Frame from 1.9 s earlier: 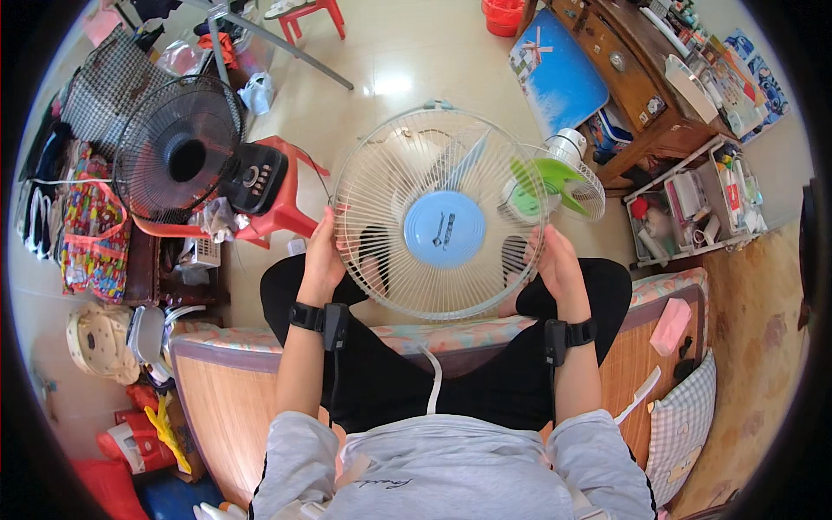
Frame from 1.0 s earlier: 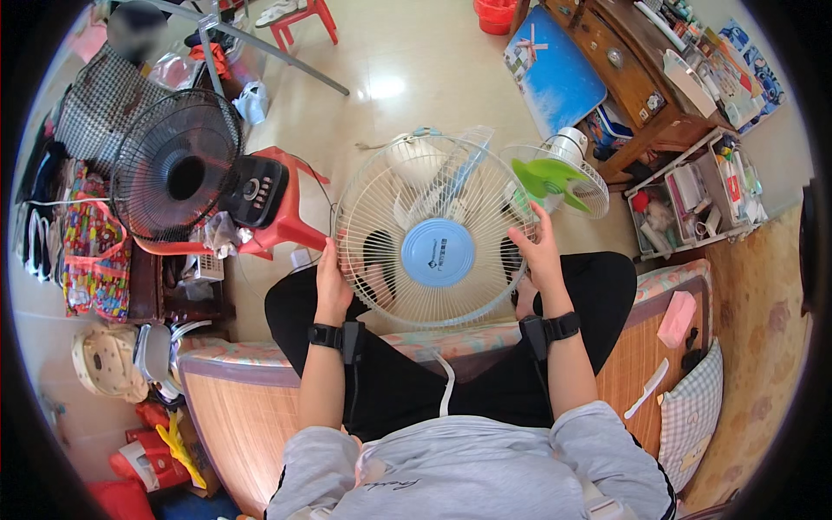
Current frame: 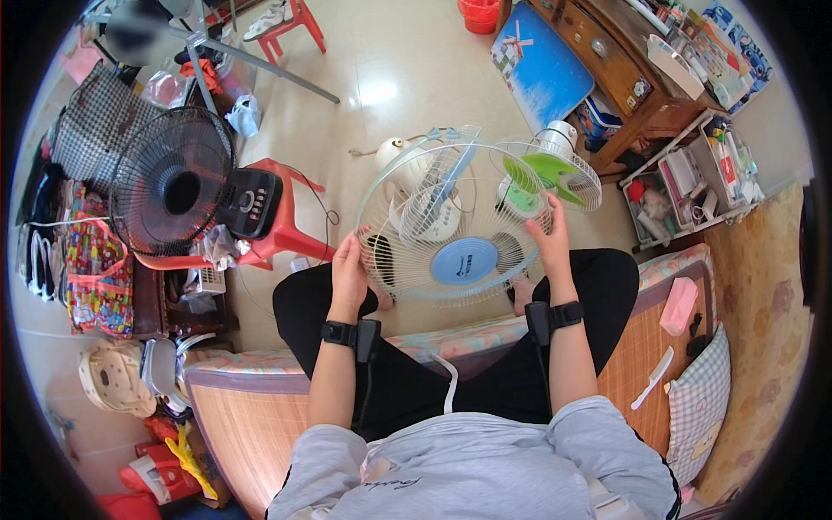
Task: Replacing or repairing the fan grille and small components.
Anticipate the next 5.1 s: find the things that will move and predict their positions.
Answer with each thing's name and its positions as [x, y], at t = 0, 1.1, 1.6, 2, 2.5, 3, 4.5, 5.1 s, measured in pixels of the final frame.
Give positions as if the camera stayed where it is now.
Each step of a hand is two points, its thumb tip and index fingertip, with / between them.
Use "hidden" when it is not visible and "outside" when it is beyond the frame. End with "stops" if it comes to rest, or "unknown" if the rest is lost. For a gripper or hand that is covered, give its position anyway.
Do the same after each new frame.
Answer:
white wire fan grille with blue hub: [458, 239] [470, 232] [445, 220] [448, 221] [473, 217] [447, 222] [455, 214] [444, 218]
pale blue plastic grille rim ring: [452, 221] [406, 192] [428, 198] [431, 207] [402, 201] [404, 199] [405, 188] [426, 196]
left hand: [354, 237]/[367, 229] [321, 242]/[329, 233] [333, 247]/[343, 237] [339, 248]/[355, 245] [321, 249]/[336, 235] [317, 246]/[330, 236] [315, 250]/[331, 237] [325, 248]/[343, 237]
right hand: [526, 221]/[543, 196] [555, 217]/[536, 219] [524, 233]/[514, 263] [523, 237]/[510, 265] [536, 227]/[526, 256] [523, 231]/[519, 258] [538, 223]/[532, 252] [531, 224]/[527, 252]

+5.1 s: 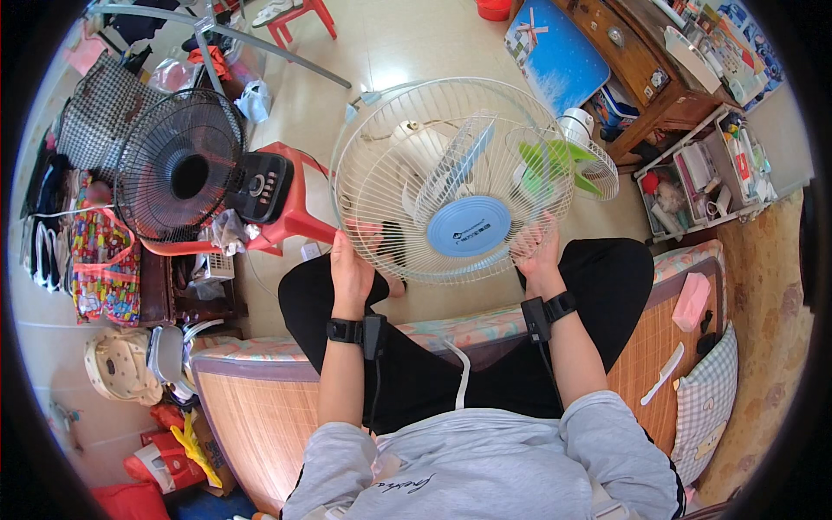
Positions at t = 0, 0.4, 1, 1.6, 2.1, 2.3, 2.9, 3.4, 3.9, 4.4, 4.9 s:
white wire fan grille with blue hub: [460, 203] [457, 205] [440, 220] [423, 213] [416, 215] [417, 215] [437, 250] [449, 274] [452, 282] [453, 275] [454, 272]
pale blue plastic grille rim ring: [442, 179] [437, 180] [429, 194] [418, 197] [413, 196] [414, 197] [435, 231] [447, 257] [450, 269] [451, 260] [453, 257]
left hand: [337, 232]/[356, 220] [332, 229]/[351, 229] [315, 236]/[333, 233] [318, 236]/[336, 237] [306, 242]/[324, 238] [310, 238]/[328, 238] [326, 231]/[345, 235] [347, 233]/[360, 240] [367, 237]/[371, 262] [345, 233]/[367, 246] [353, 234]/[364, 254]
right hand: [548, 211]/[543, 240] [541, 212]/[537, 240] [528, 222]/[511, 218] [535, 207]/[519, 218] [528, 210]/[524, 208] [528, 208]/[524, 205] [536, 207]/[530, 200] [530, 221]/[523, 209] [508, 232]/[504, 217] [528, 219]/[519, 212] [529, 212]/[520, 205]

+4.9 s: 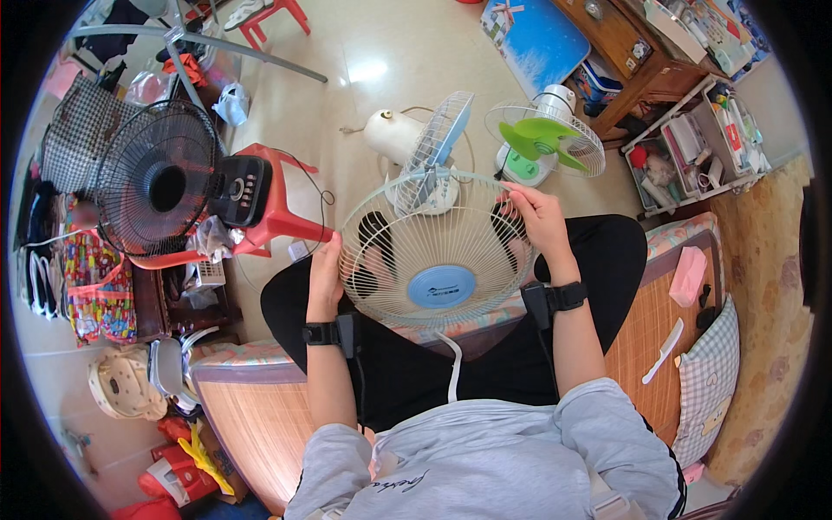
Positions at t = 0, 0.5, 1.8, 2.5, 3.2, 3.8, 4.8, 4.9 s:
white wire fan grille with blue hub: [438, 261] [439, 264] [404, 218] [399, 209] [409, 193] [438, 235] [447, 262] [448, 262]
pale blue plastic grille rim ring: [435, 246] [437, 247] [406, 202] [406, 197] [410, 193] [434, 217] [442, 243] [442, 243]
left hand: [333, 231]/[346, 250] [329, 237]/[350, 244] [290, 235]/[308, 240] [291, 239]/[303, 240] [301, 234]/[316, 217] [320, 233]/[329, 217] [335, 247]/[339, 238] [335, 247]/[341, 238]
right hand: [511, 194]/[502, 187] [515, 194]/[508, 195] [519, 197]/[505, 185] [524, 191]/[507, 173] [523, 186]/[508, 179] [545, 177]/[525, 182] [541, 188]/[525, 193] [541, 188]/[525, 193]

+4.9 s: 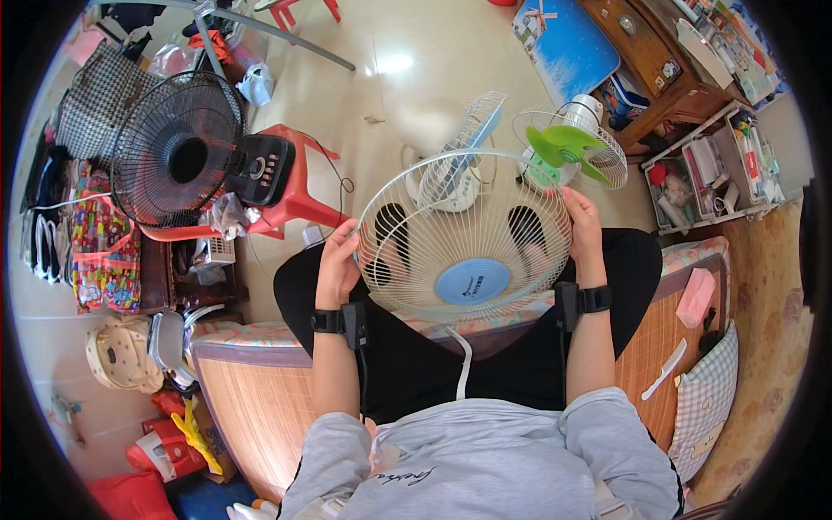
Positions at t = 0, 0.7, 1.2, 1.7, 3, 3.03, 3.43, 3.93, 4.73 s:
white wire fan grille with blue hub: [468, 253] [469, 248] [470, 253] [468, 259] [485, 209] [487, 197] [472, 172] [461, 185] [507, 176]
pale blue plastic grille rim ring: [464, 234] [466, 230] [467, 235] [464, 244] [475, 173] [479, 163] [470, 159] [459, 165] [497, 160]
left hand: [356, 228]/[362, 220] [360, 228]/[366, 210] [369, 233]/[375, 217] [379, 239]/[385, 223] [340, 216]/[370, 206] [345, 216]/[379, 208] [355, 216]/[374, 194] [346, 218]/[354, 196] [409, 210]/[412, 195]
right hand: [565, 189]/[549, 192] [563, 183]/[548, 188] [558, 186]/[545, 190] [547, 195]/[537, 197] [607, 183]/[594, 201] [609, 183]/[596, 201] [593, 179]/[584, 206] [585, 177]/[571, 200] [589, 160]/[576, 160]

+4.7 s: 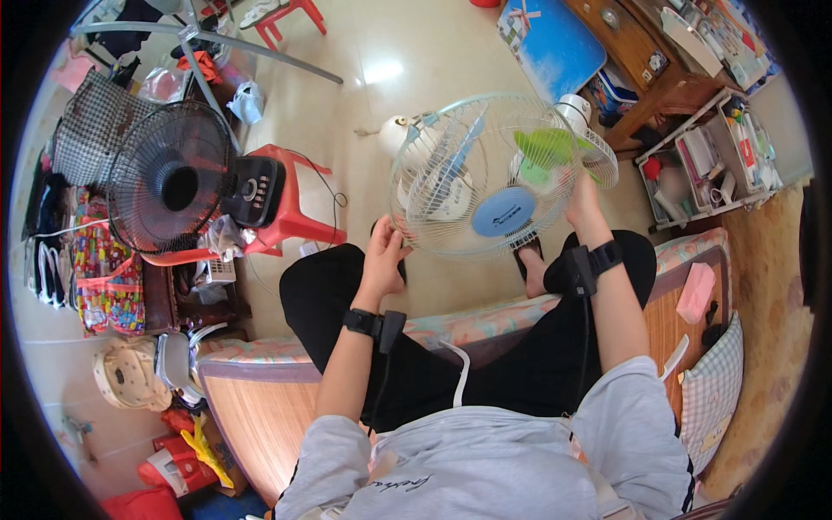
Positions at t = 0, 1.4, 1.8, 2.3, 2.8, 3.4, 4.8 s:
white wire fan grille with blue hub: [494, 191] [484, 194] [439, 192] [429, 208] [428, 215] [421, 224] [418, 212]
pale blue plastic grille rim ring: [484, 175] [472, 178] [428, 171] [422, 188] [425, 198] [419, 216] [415, 203]
white desk fan with blue blades: hidden [427, 154] [413, 150] [402, 164] stops
left hand: [398, 232]/[400, 216] [417, 230]/[431, 224] [358, 210]/[371, 208] [344, 219]/[355, 217] [342, 226]/[355, 221] [336, 225]/[342, 219] [335, 206]/[348, 201]
right hand: [578, 167]/[565, 168] [540, 154]/[530, 155] [500, 162]/[488, 158] [491, 177]/[471, 183] [503, 179]/[475, 185] [489, 183]/[472, 183] [482, 174]/[463, 174]

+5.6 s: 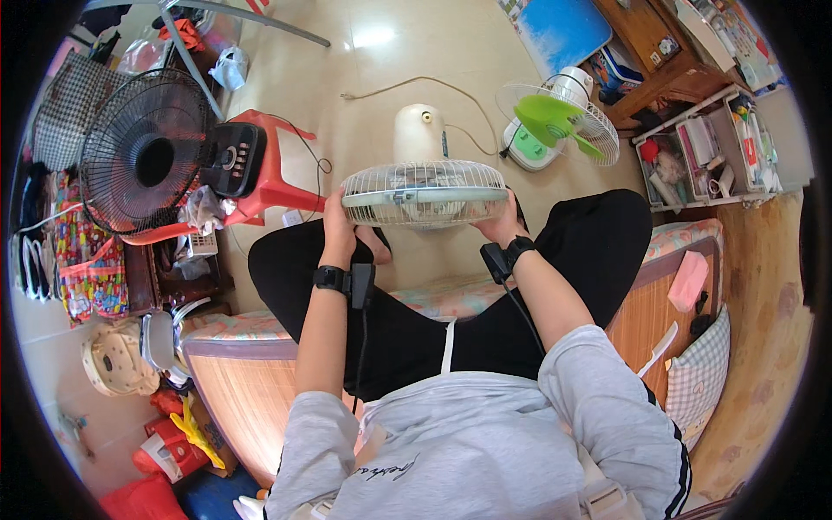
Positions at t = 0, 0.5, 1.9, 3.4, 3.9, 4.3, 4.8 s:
white wire fan grille with blue hub: [424, 208] [421, 209] [420, 211] [420, 193] stops
pale blue plastic grille rim ring: [424, 196] [421, 197] [420, 198] [418, 173] stops
left hand: [337, 191]/[349, 186] [334, 195]/[348, 192] [333, 214]/[342, 209] [334, 201]/[338, 192] [336, 198]/[342, 195] [338, 198]/[343, 192] [343, 199]/[342, 192]
right hand: [493, 192]/[474, 188] [503, 187]/[482, 183] [501, 184]/[482, 184] [495, 171]/[489, 154] [496, 163]/[495, 155] [494, 165]/[493, 158] [486, 171]/[492, 155]

